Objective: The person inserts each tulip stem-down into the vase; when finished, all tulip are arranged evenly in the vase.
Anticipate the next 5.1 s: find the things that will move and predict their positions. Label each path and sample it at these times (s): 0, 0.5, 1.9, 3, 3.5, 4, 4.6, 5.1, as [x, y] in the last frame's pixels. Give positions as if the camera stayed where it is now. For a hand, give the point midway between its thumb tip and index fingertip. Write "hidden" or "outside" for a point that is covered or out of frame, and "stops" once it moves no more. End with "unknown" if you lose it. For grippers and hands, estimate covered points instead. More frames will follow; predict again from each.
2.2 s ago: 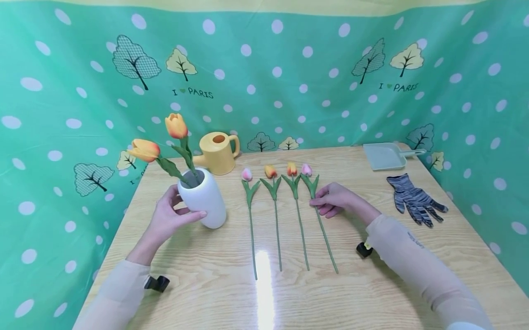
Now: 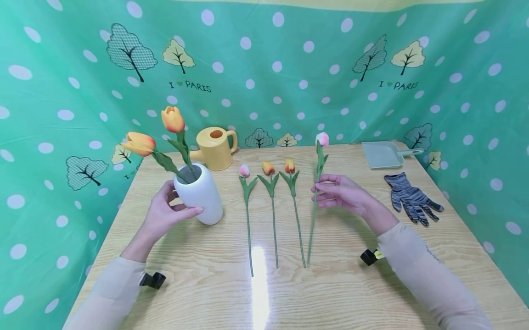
pink tulip: [317, 184] [314, 181] [305, 175] [290, 139] [275, 134] [260, 134] [245, 131] [237, 145]
right hand: [314, 186] [310, 185] [302, 181] [280, 144] [264, 138] [248, 140] [228, 144] [222, 156]

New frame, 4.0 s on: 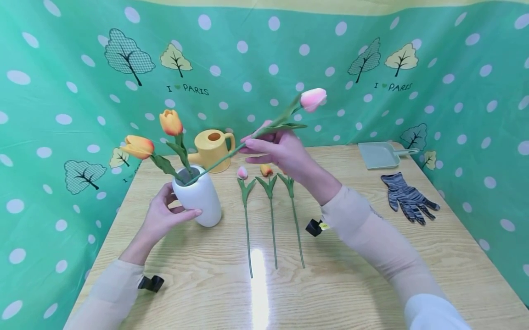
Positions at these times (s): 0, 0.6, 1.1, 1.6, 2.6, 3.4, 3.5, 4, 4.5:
pink tulip: [257, 135] [241, 133] [234, 146] [210, 138] [165, 156] [165, 157] [164, 160] [163, 172] [169, 174]
right hand: [245, 142] [225, 145] [220, 157] [199, 156] [170, 168] [170, 167] [169, 168] [169, 175] [180, 171]

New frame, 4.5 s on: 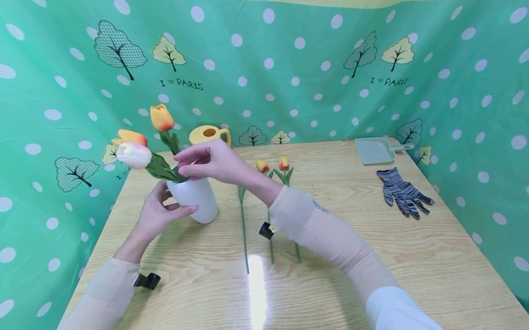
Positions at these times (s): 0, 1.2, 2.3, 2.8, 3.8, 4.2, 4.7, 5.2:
orange tulip: [287, 185] [287, 185] [289, 197] [290, 199] [287, 195] [288, 195] [288, 194] [295, 188]
right hand: [173, 167] [281, 193] [286, 203] [286, 205] [285, 206] [285, 206] [286, 204] [294, 191]

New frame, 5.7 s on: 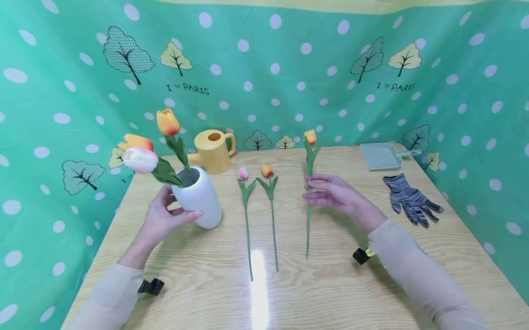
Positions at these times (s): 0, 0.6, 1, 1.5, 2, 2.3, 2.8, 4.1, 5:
orange tulip: [309, 181] [314, 178] [319, 176] [324, 172] [332, 166] [335, 164] [334, 160] [304, 141] [269, 138]
right hand: [305, 183] [311, 180] [316, 178] [320, 177] [323, 172] [327, 171] [324, 164] [290, 146] [251, 141]

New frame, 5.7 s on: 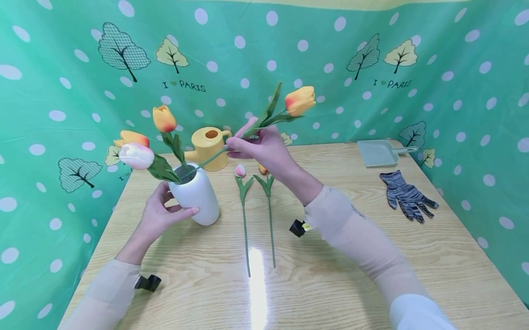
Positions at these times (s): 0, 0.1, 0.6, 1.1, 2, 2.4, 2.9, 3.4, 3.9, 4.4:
orange tulip: [247, 134] [245, 134] [234, 134] [216, 131] [193, 146] [187, 148] [195, 151] stops
right hand: [227, 140] [224, 141] [217, 142] [200, 142] [185, 154] [185, 156] [191, 156] [219, 161] [264, 177] [271, 193]

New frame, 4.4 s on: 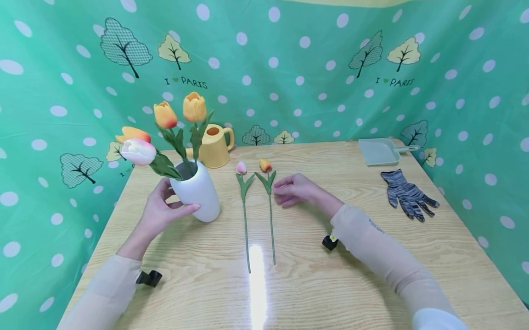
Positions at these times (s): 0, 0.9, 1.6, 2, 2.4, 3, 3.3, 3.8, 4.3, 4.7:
orange tulip: [270, 196] [270, 196] [270, 195] [271, 195] [273, 193] [288, 184] [290, 183] [297, 175] [304, 171] [312, 165]
right hand: [272, 190] [265, 199] [265, 199] [266, 199] [270, 196] [285, 188] [289, 187] [295, 181] [303, 177] [311, 171]

